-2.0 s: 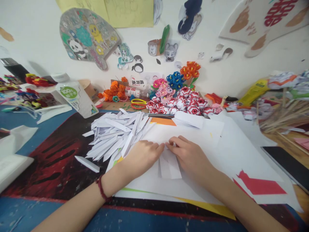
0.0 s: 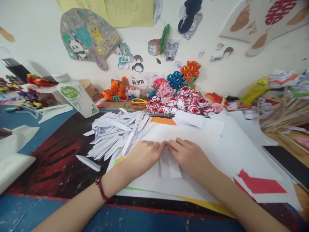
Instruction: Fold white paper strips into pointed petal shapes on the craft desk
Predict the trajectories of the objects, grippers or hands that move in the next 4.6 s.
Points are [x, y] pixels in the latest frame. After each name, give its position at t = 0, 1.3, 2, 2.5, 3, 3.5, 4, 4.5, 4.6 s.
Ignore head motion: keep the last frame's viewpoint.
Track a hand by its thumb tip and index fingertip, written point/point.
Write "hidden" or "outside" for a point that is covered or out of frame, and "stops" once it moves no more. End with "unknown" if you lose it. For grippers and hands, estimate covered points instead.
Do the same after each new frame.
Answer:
white paper strip: [169, 163] [169, 162] [164, 153] [165, 155] [162, 148] [165, 154] [163, 157] stops
left hand: [157, 151]/[164, 145] [158, 151]/[157, 154] [162, 143]/[160, 140] [165, 143]/[159, 151] [159, 133]/[156, 138] [160, 141]/[156, 148] [157, 143]/[154, 144] [159, 146]/[158, 148] [159, 147]/[158, 148]
right hand: [174, 149]/[169, 148] [183, 145]/[174, 147] [172, 141]/[176, 147] [173, 141]/[176, 149] [168, 155]/[177, 163] [169, 152]/[178, 161] [170, 152]/[174, 150] [170, 151]/[166, 142] [169, 150]/[165, 141]

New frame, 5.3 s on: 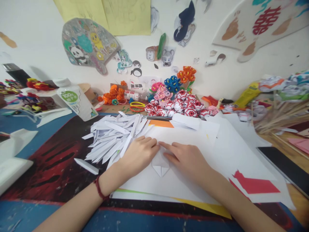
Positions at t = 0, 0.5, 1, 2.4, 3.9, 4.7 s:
right hand: [167, 153]/[161, 143] [167, 153]/[160, 144] [167, 153]/[161, 144] [167, 148]/[168, 147] [169, 147]/[161, 147] [170, 149]/[161, 148]

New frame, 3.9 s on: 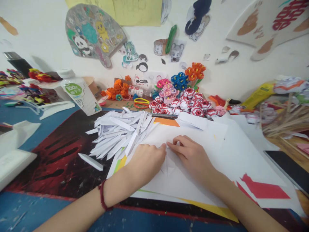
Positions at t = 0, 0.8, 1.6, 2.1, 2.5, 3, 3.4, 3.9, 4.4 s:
left hand: [163, 152]/[162, 148] [161, 152]/[158, 152] [160, 153]/[158, 152] [160, 152]/[158, 153] [158, 153]/[158, 153] [156, 153]/[158, 153] [156, 154]/[158, 153] [156, 153]/[158, 153] [159, 152]/[158, 153]
right hand: [176, 147]/[167, 146] [176, 149]/[167, 147] [172, 148]/[168, 148] [171, 149]/[169, 148] [172, 147]/[169, 150] [171, 149]/[168, 153] stops

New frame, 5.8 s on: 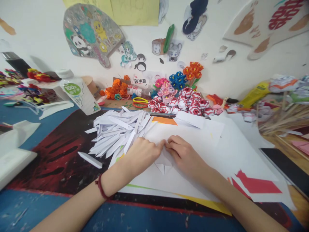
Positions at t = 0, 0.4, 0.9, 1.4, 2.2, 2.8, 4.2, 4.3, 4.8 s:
white paper strip: [164, 159] [163, 159] [163, 159] [163, 159] [169, 162] [173, 164] [170, 176] stops
left hand: [155, 148]/[163, 141] [155, 148]/[163, 141] [155, 149]/[163, 142] [161, 146]/[159, 140] [161, 147]/[158, 147] [164, 152]/[162, 152] [166, 152]/[167, 157] [166, 151]/[166, 157] [167, 153]/[168, 159]
right hand: [170, 147]/[165, 153] [169, 148]/[165, 152] [171, 149]/[168, 156] [172, 151]/[172, 160] [171, 149]/[170, 148] [171, 153]/[169, 149] [171, 151]/[172, 157] [171, 150]/[171, 157] [173, 153]/[172, 158]

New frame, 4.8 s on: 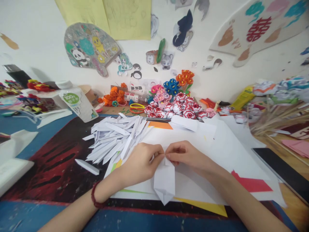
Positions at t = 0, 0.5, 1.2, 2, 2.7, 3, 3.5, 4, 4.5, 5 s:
white paper strip: [165, 179] [164, 181] [158, 166] [162, 165] [165, 148] [161, 156] [162, 154] [163, 154] [164, 155] [164, 156]
left hand: [162, 156]/[163, 162] [162, 157]/[164, 163] [153, 147]/[154, 152] [161, 151]/[160, 156] [161, 153]/[157, 149] [156, 152]/[157, 150] [155, 152]/[158, 147] [155, 149]/[158, 148] [154, 150]/[160, 152] [158, 155]/[158, 155]
right hand: [167, 156]/[167, 161] [168, 159]/[168, 162] [168, 161]/[170, 163] [165, 152]/[168, 157] [172, 141]/[173, 140] [169, 156]/[175, 158] [171, 153]/[176, 156] [169, 151]/[171, 150] [172, 148]/[172, 154] [170, 152]/[173, 158]

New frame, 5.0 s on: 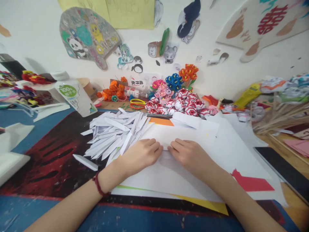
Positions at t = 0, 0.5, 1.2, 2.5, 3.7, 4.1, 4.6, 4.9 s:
white paper strip: [165, 153] [165, 153] [165, 153] [163, 152] [164, 158] [172, 137] [165, 147] [164, 150]
left hand: [159, 152]/[159, 152] [159, 153]/[158, 154] [160, 155]/[156, 156] [158, 147]/[156, 149] [160, 148]/[158, 153] [161, 139]/[160, 135] [157, 149]/[146, 153] [155, 147]/[147, 154]
right hand: [172, 149]/[174, 155] [172, 149]/[174, 155] [176, 150]/[174, 158] [173, 149]/[172, 150] [167, 154]/[170, 158] [174, 137]/[175, 143] [171, 149]/[177, 153] [172, 152]/[173, 152]

